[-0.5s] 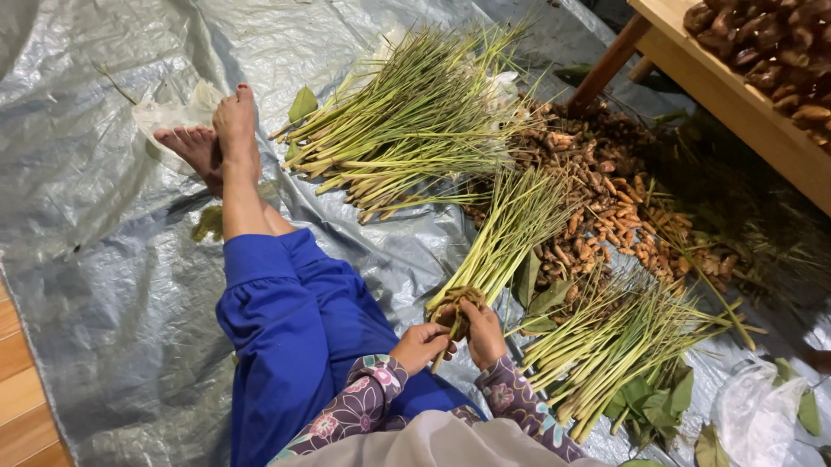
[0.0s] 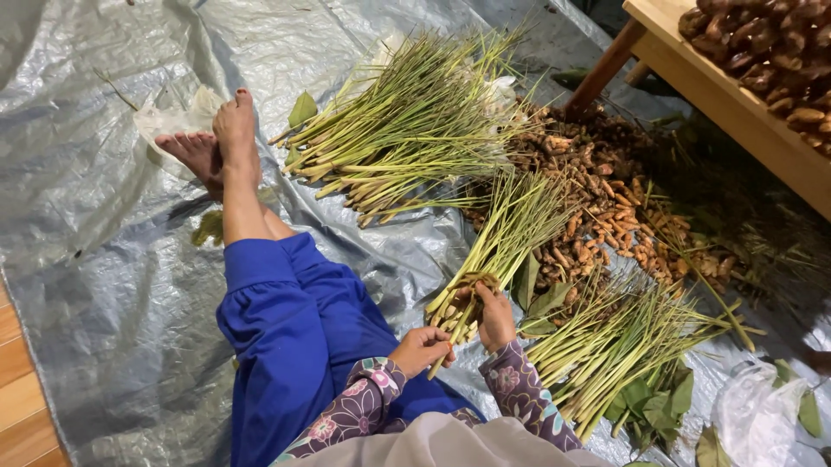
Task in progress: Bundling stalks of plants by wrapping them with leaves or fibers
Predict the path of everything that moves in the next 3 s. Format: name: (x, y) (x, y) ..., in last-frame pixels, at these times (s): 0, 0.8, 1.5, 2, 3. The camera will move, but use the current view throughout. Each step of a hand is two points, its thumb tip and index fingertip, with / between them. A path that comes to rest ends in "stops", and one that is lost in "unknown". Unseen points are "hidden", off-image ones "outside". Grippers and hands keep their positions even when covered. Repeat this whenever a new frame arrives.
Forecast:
brownish-green leaf wrap bundle: (475, 288) (476, 288) (490, 275) (495, 268) (461, 319)
single lemongrass stalk: (447, 346) (436, 357) (418, 362) (413, 364) (414, 355)
left hand: (451, 346)/(453, 340) (450, 340)/(453, 338) (441, 342)/(440, 341) (435, 345)/(435, 345) (431, 329)/(435, 334)
right hand: (476, 283)/(472, 283) (475, 283)/(470, 285) (493, 265)/(488, 264) (501, 256)/(498, 252) (480, 300)/(459, 296)

